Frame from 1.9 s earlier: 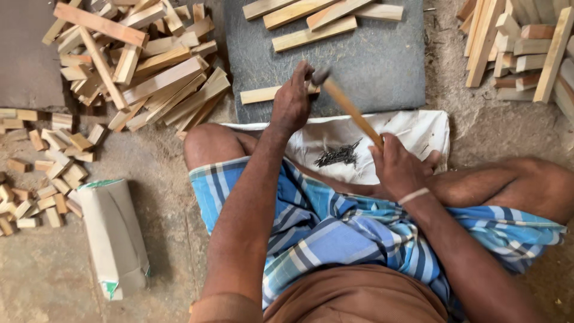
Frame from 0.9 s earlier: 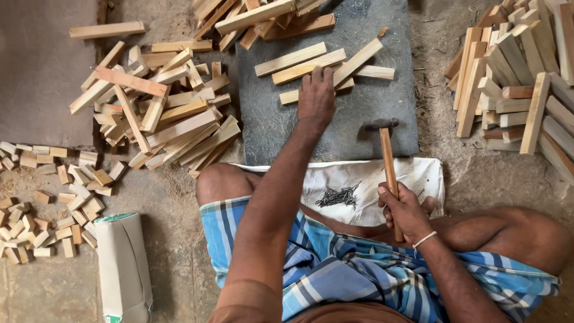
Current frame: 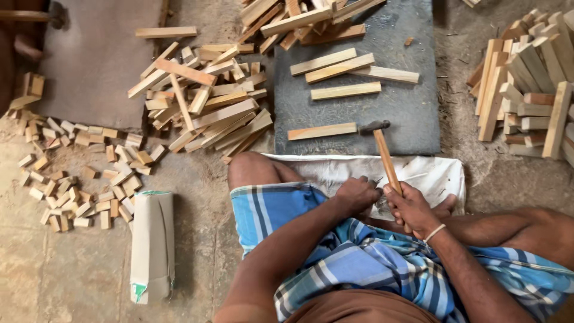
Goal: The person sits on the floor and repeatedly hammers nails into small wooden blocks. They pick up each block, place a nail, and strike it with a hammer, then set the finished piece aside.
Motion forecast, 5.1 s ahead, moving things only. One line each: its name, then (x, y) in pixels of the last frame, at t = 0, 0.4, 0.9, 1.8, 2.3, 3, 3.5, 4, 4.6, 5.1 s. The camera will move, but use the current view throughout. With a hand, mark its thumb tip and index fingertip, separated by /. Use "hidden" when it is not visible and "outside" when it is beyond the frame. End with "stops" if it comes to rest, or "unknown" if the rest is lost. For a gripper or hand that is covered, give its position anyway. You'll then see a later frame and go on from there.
hammer with wooden handle: (386, 160) (398, 156) (396, 157) (398, 161) (387, 148) (378, 147) (404, 153) (402, 151) (376, 155) (384, 152)
pale wooden block with orange end: (322, 131) (322, 131) (322, 131) (313, 133) (314, 135) (314, 133) (328, 114) (316, 123) (316, 123) (309, 131)
left hand: (370, 196)/(375, 192) (370, 197)/(371, 192) (361, 192)/(364, 186) (338, 127)/(339, 115) (346, 133)/(344, 120) (339, 131)/(341, 110) (314, 110)/(296, 101) (372, 199)/(380, 191) (358, 186)/(374, 176) (340, 125)/(339, 110)
right hand: (385, 188)/(385, 194) (394, 185)/(394, 192) (392, 185)/(392, 191) (393, 188)/(394, 195) (393, 185)/(403, 177) (392, 187)/(402, 177) (399, 181)/(401, 191) (403, 185)/(405, 196) (379, 184)/(379, 191) (389, 185)/(394, 188)

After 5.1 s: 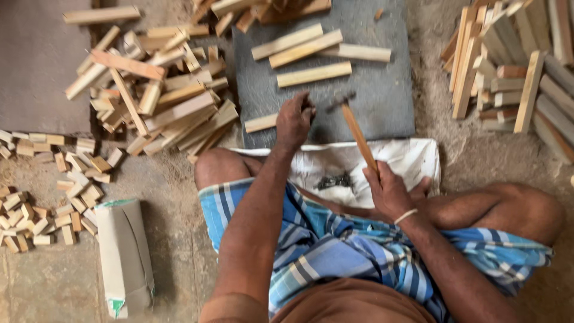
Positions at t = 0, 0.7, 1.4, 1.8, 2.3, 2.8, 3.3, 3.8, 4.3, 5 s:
hammer with wooden handle: (357, 135) (354, 131) (387, 132) (384, 132) (358, 140) (369, 136) (367, 127) (414, 132) (379, 140) (367, 137)
pale wooden block with orange end: (276, 120) (277, 121) (104, 84) stops
wooden block with orange side: (314, 74) (314, 74) (314, 74) (309, 109) (288, 114) (288, 114) (281, 119) (284, 117) (299, 84) (288, 117)
left hand: (311, 109)/(308, 93) (313, 119)/(305, 93) (296, 91)/(288, 71) (292, 111)/(294, 107) (347, 186)/(352, 182) (316, 126)/(324, 116) (321, 110)/(318, 108) (306, 111)/(307, 90) (306, 88)/(297, 75) (345, 183)/(347, 180)
right hand: (364, 169)/(370, 171) (370, 163)/(379, 155) (388, 165)/(386, 172) (384, 164)/(383, 172) (365, 173)/(365, 180) (371, 170)/(370, 176) (376, 169)/(384, 162) (388, 170)/(399, 157) (383, 172)/(387, 175) (372, 172)/(373, 181)

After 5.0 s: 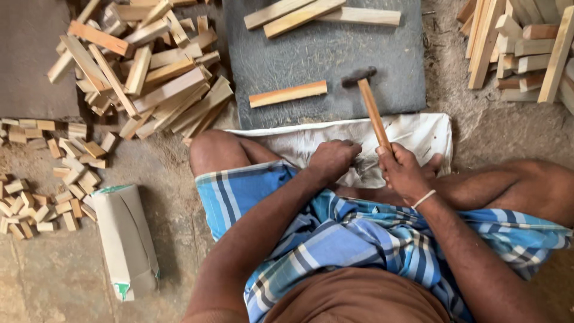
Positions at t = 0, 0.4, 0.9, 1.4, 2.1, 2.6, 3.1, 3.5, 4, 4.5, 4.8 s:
hammer with wooden handle: (373, 113) (375, 114) (375, 114) (360, 111) (383, 101) (388, 112) (386, 113) (389, 109) (368, 113) (378, 113) (378, 114)
wooden block with orange side: (288, 93) (288, 93) (281, 95) (283, 97) (274, 101) (62, 10) stops
yellowish wooden block: (303, 16) (303, 16) (303, 16) (303, 16) (303, 16) (303, 16) (319, 52) (304, 88) (293, 88) (284, 93) (284, 97)
left hand: (350, 163)/(352, 159) (346, 153)/(347, 146) (318, 84)/(319, 71) (324, 89)/(321, 69) (310, 103)/(318, 93) (278, 37)/(267, 16) (299, 65)/(301, 59) (300, 111)/(301, 105) (351, 147)/(353, 141) (311, 83)/(311, 66) (316, 83)/(315, 68)
right hand: (378, 151)/(378, 160) (375, 151)/(378, 158) (375, 149)/(378, 160) (376, 149)/(389, 143) (390, 150)/(399, 141) (389, 150)/(388, 158) (385, 149)/(383, 155) (392, 143)/(385, 148) (377, 145)/(371, 151) (377, 146)/(374, 153) (377, 148)/(379, 158)

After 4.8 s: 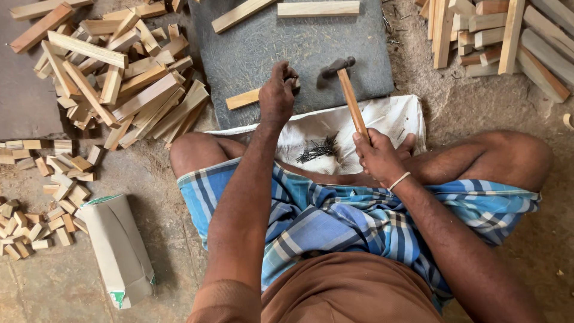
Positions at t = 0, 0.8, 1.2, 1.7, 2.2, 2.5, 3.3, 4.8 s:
hammer with wooden handle: (352, 102) (362, 82) (343, 92) (354, 98) (339, 107) (348, 99) (342, 97) (367, 100)
yellowish wooden block: (260, 95) (262, 95) (263, 93) (270, 96) (260, 92) (260, 92) (257, 98) outside
light tan wooden block: (243, 13) (243, 13) (243, 13) (243, 13) (243, 13) (243, 13) hidden outside
left hand: (290, 79)/(287, 65) (287, 84)/(283, 64) (299, 86)/(290, 63) (247, 97)/(229, 93) (326, 146)/(330, 142) (307, 115)/(316, 107) (296, 89)/(289, 73) (239, 26)/(227, 13)
right hand: (354, 135)/(357, 145) (371, 136)/(382, 126) (357, 131)/(368, 123) (365, 135)/(367, 146) (349, 138)/(352, 148) (356, 133)/(357, 142) (355, 140)/(365, 133) (369, 137)/(365, 144)

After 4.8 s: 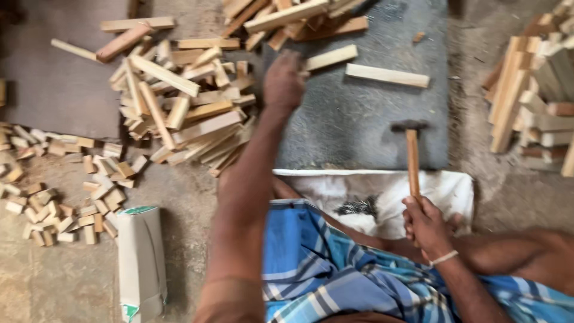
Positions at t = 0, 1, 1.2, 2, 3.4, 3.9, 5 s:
hammer with wooden handle: (413, 161) (402, 177) (393, 181) (407, 176) (402, 171) (407, 175) (407, 173)
light tan wooden block: (323, 60) (326, 160) (326, 160) (326, 160) (317, 153) (325, 139) (306, 142)
left hand: (304, 71)/(295, 58) (366, 175)/(373, 169) (371, 198)/(373, 195) (326, 137)/(329, 132) (339, 138)/(348, 120) (302, 137)/(289, 124) (339, 131)/(341, 117)
right hand: (409, 199)/(403, 204) (399, 196)/(398, 206) (391, 198)/(390, 206) (397, 194)/(388, 195) (402, 198)/(411, 194) (403, 192)/(404, 204) (398, 195)/(398, 205)

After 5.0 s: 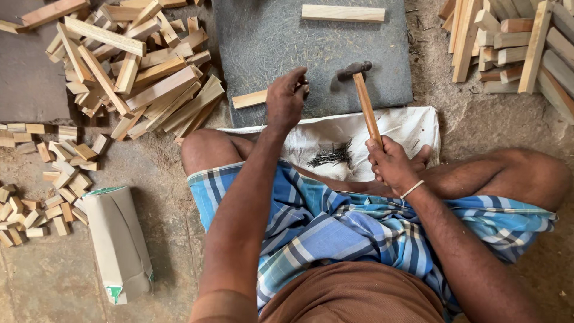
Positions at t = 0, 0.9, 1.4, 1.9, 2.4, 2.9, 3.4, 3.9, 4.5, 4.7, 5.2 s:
hammer with wooden handle: (366, 106) (393, 117) (357, 106) (357, 106) (357, 106) (367, 125) (363, 121) (337, 107) (339, 104) (367, 111) (354, 113)
light tan wooden block: (267, 96) (269, 96) (156, 92) (55, 129) stops
whitish wooden block: (343, 13) (343, 13) (343, 13) (343, 16) (279, 95) (270, 93) (268, 93) (267, 94) (269, 92) (295, 57) (284, 92)
left hand: (304, 86)/(304, 70) (288, 90)/(280, 58) (208, 98)/(214, 69) (352, 175)/(357, 164) (354, 162)/(358, 158) (299, 93)/(304, 87) (307, 88)/(305, 68) (306, 93)/(302, 73) (305, 90)/(306, 71) (296, 61)/(287, 44) (328, 142)/(335, 132)
right hand: (368, 142)/(369, 152) (377, 149)/(379, 145) (395, 146)/(405, 133) (377, 30)/(382, 14) (314, 98)/(310, 88) (381, 166)/(386, 160) (371, 151)/(370, 159) (360, 142)/(371, 137) (366, 144)/(376, 135) (382, 148)/(384, 147) (367, 143)/(364, 149)

